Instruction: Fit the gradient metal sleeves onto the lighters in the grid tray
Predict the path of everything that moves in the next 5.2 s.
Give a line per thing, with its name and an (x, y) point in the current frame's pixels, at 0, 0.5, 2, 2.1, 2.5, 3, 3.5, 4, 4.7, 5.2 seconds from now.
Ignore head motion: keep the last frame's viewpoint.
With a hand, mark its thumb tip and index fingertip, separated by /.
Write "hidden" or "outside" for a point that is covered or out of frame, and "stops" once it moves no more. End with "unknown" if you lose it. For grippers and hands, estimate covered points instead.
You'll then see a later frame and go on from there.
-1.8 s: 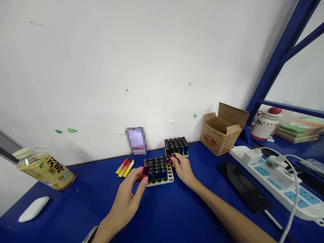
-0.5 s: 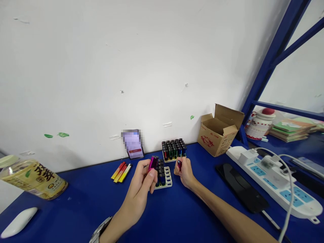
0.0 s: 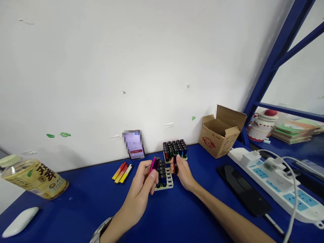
magenta gradient lighter: (175, 165) (167, 167) stops
magenta-yellow gradient lighter: (154, 165) (153, 168) (174, 168) (175, 164) (169, 168) stops
red-gold gradient lighter: (119, 171) (119, 171) hidden hidden (125, 166) (129, 162) (162, 177) (161, 177) (147, 169) (147, 170)
red-gold gradient lighter: (122, 173) (122, 173) hidden hidden hidden (131, 161) (165, 176) (164, 176) (179, 165) (177, 168)
yellow-silver gradient lighter: (126, 173) (126, 173) hidden hidden hidden hidden (168, 190) (173, 175) (182, 169) (180, 171)
left hand: (154, 169)/(156, 169) (155, 170)/(157, 173) (136, 165)/(136, 161) (130, 165)/(126, 163) (127, 174)/(123, 171) (131, 165)/(131, 167) (173, 180)/(174, 180) (171, 179)/(172, 182) (157, 166)/(158, 175) (153, 167)/(155, 178)
right hand: (177, 154)/(171, 164) (168, 162)/(164, 166) (183, 163)/(179, 163) (182, 161)/(180, 162) (172, 166)/(167, 166) (172, 168)/(168, 159) (172, 173)/(162, 170) (178, 165)/(173, 169) (185, 154)/(184, 162) (179, 155)/(179, 164)

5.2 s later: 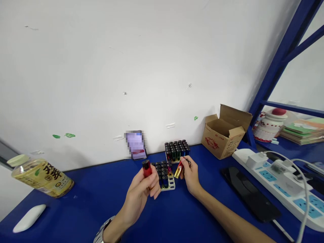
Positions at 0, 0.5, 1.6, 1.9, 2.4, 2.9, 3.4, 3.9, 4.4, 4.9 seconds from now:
red-gold gradient lighter: (147, 171) (140, 179) (173, 168) (172, 172) (172, 172) (172, 172) (172, 172) (172, 172) hidden hidden
red-gold gradient lighter: (179, 169) (178, 172) (185, 166) (184, 167) (182, 168) (169, 158) (159, 165) (161, 162) (172, 162) (173, 171)
left hand: (154, 169)/(155, 179) (140, 163)/(139, 189) (176, 168)/(179, 168) (169, 168)/(172, 170) (183, 172)/(180, 168) (174, 157)/(174, 158) (159, 151)/(163, 169) (168, 161)/(162, 174) (179, 161)/(182, 159) (175, 171)/(176, 173)
right hand: (181, 156)/(181, 165) (178, 157)/(180, 166) (188, 154)/(189, 163) (187, 155)/(188, 163) (181, 160)/(179, 167) (190, 155)/(178, 161) (187, 156)/(177, 164) stops

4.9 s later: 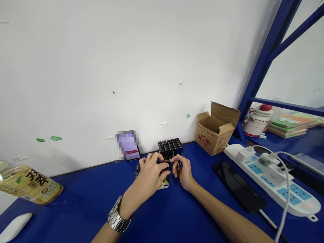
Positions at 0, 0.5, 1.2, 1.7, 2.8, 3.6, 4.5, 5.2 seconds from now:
yellow-silver gradient lighter: (179, 167) (178, 167) (178, 166) (161, 160) (168, 162) (163, 175) hidden hidden
left hand: (167, 169)/(168, 172) (168, 168)/(166, 167) (174, 172)/(173, 163) (166, 160)/(165, 164) (172, 161)/(173, 166) (164, 179)/(162, 181) (166, 175)/(165, 173) (123, 148)/(127, 149)
right hand: (178, 154)/(171, 162) (179, 155)/(172, 160) (179, 153)/(170, 159) (176, 154)/(169, 160) (174, 155)/(170, 163) (174, 155)/(170, 162) (173, 156)/(170, 163) (173, 158)/(167, 162)

